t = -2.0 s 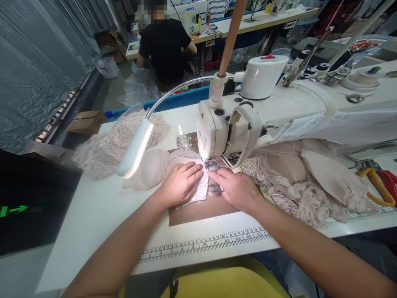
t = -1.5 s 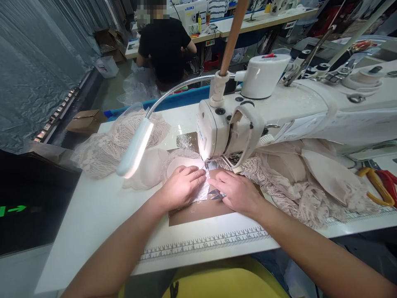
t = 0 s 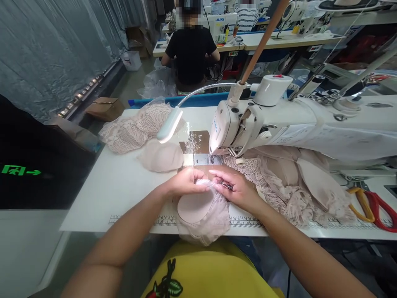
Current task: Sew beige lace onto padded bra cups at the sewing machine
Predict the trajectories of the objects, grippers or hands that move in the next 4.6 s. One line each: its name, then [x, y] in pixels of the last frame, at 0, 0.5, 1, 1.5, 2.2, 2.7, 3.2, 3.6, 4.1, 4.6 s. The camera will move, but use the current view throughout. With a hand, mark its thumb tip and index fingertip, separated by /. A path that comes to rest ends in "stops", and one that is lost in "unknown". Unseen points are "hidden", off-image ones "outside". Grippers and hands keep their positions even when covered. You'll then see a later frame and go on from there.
beige padded bra cup with lace: [202, 211] [202, 208] [202, 208] [205, 208] [205, 211] [208, 214] [203, 211] [240, 214] [204, 187] [228, 200]
beige padded bra cup with lace: [162, 156] [162, 156] [162, 156] [162, 156] [162, 156] [162, 156] [175, 163] [174, 189] [169, 190] [168, 191]
black thread snips: [225, 185] [220, 179] [222, 181] [224, 183] [219, 185] [215, 187] [211, 205] [237, 193] [226, 189] [248, 212]
left hand: [211, 189]/[207, 185] [212, 183]/[210, 186] [214, 185]/[210, 189] [186, 179]/[186, 175] [204, 184]/[205, 190] [212, 190]/[209, 197] [187, 160]/[186, 155] [186, 169]/[185, 170] [182, 167]/[186, 163] [177, 170]/[180, 174]
right hand: [215, 185]/[209, 171] [215, 182]/[210, 178] [213, 179]/[210, 176] [214, 185]/[213, 187] [220, 181]/[214, 175] [210, 190]/[205, 188] [210, 202]/[200, 197] [238, 194]/[235, 198] [218, 190]/[210, 187] [246, 212]/[254, 215]

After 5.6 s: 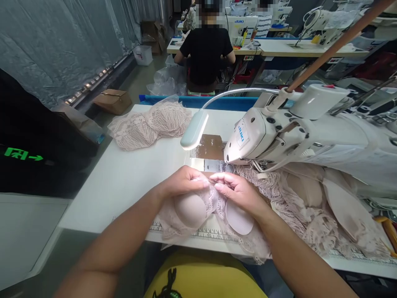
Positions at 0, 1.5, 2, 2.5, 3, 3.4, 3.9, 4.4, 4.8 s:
beige padded bra cup with lace: [239, 219] [239, 224] [239, 224] [239, 224] [239, 224] [239, 224] [239, 229] [220, 216] [160, 116]
beige padded bra cup with lace: [188, 209] [193, 209] [198, 206] [201, 205] [204, 206] [203, 211] [190, 245] [112, 254] [97, 114]
black thread snips: hidden [217, 184] [219, 184] [221, 185] [215, 185] [232, 194] [253, 206] [235, 193] [232, 194]
left hand: [209, 186]/[202, 191] [197, 188]/[202, 179] [207, 188]/[209, 189] [213, 186]/[211, 188] [214, 190]/[204, 194] [214, 191]/[202, 195] [195, 207]/[196, 203] [139, 215]/[149, 208] [104, 120]/[108, 119]
right hand: [216, 185]/[210, 180] [208, 185]/[208, 187] [215, 181]/[209, 173] [214, 186]/[211, 182] [212, 186]/[211, 187] [208, 184]/[208, 187] [245, 205]/[248, 209] [221, 191]/[217, 178] [165, 117]/[160, 116]

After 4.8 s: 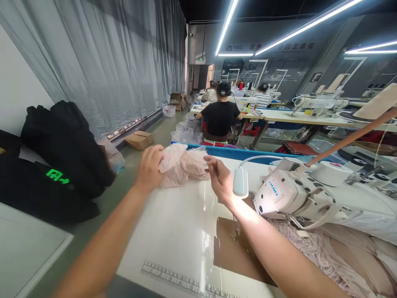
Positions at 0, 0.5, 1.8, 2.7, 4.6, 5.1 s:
beige padded bra cup with lace: [172, 162] hidden [234, 205] hidden hidden hidden
black thread snips: [271, 251] [266, 252] outside hidden [311, 272] [311, 272]
beige padded bra cup with lace: hidden hidden outside [189, 217] [163, 208] [163, 208]
right hand: [211, 167]/[205, 165] [274, 255]/[260, 248] unknown

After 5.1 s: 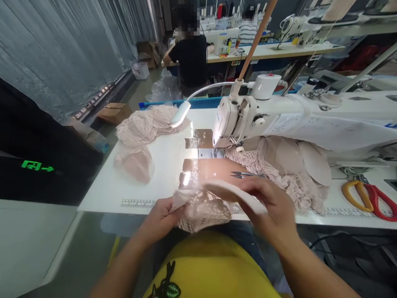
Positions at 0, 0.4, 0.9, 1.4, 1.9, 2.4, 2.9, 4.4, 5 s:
beige padded bra cup with lace: [211, 205] [214, 226] [209, 201] [204, 180] [203, 190] [198, 197] [197, 198] [201, 207] [203, 206]
left hand: [185, 210]/[189, 215] [207, 224]/[210, 189] [201, 190]/[199, 204] [196, 182]/[205, 176] [189, 214]/[188, 223] [197, 201]/[204, 184] [197, 195]/[199, 190] [201, 201]/[200, 199] [202, 199]/[199, 195]
right hand: [234, 197]/[237, 197] [213, 220]/[202, 211] [226, 183]/[219, 203] [215, 183]/[229, 198] [217, 178]/[217, 182] [203, 195]/[203, 200] [204, 187]/[211, 195] [204, 190]/[205, 196] [206, 192]/[211, 198]

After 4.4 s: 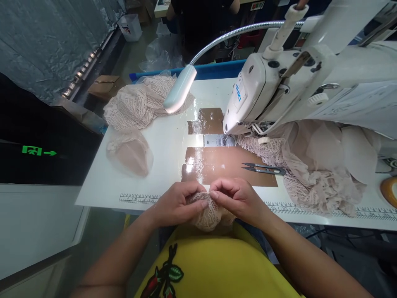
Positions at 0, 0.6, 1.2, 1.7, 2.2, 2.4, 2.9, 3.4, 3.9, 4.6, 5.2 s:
beige padded bra cup with lace: [130, 152] [130, 152] [130, 152] [130, 152] [130, 152] [130, 152] [130, 152] [130, 152] [130, 152] [109, 178] [268, 219]
beige padded bra cup with lace: [208, 212] [211, 213] [218, 208] [188, 143] [210, 162] [212, 163] [210, 149] [208, 144] [199, 144] [170, 155] [173, 153]
left hand: [208, 206]/[206, 201] [210, 205]/[205, 197] [219, 188]/[214, 192] [200, 143]/[198, 152] [226, 158]/[220, 165] [224, 155]/[225, 153] [223, 149]/[227, 148] [219, 147]/[226, 141] [213, 150]/[215, 136] [123, 180]/[126, 172] [186, 167]/[188, 159]
right hand: [212, 192]/[212, 198] [215, 198]/[220, 202] [224, 186]/[223, 187] [252, 160]/[245, 162] [235, 162]/[225, 162] [234, 158]/[226, 157] [237, 153]/[226, 151] [237, 154]/[225, 148] [236, 154]/[225, 148] [207, 196]/[196, 174] [271, 197]/[252, 183]

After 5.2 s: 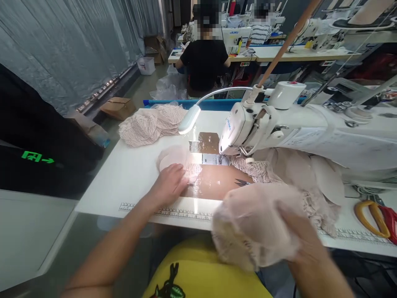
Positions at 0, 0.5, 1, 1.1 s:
beige padded bra cup with lace: [256, 225] [200, 224] [210, 225] [214, 222]
beige padded bra cup with lace: [178, 165] [147, 164] stops
left hand: [187, 179]/[189, 172] [193, 230]/[204, 196] [199, 222]/[214, 190] [195, 212]/[203, 176]
right hand: [256, 204]/[242, 195] [212, 227]/[210, 230] [213, 208]/[210, 213] [216, 214]/[209, 213]

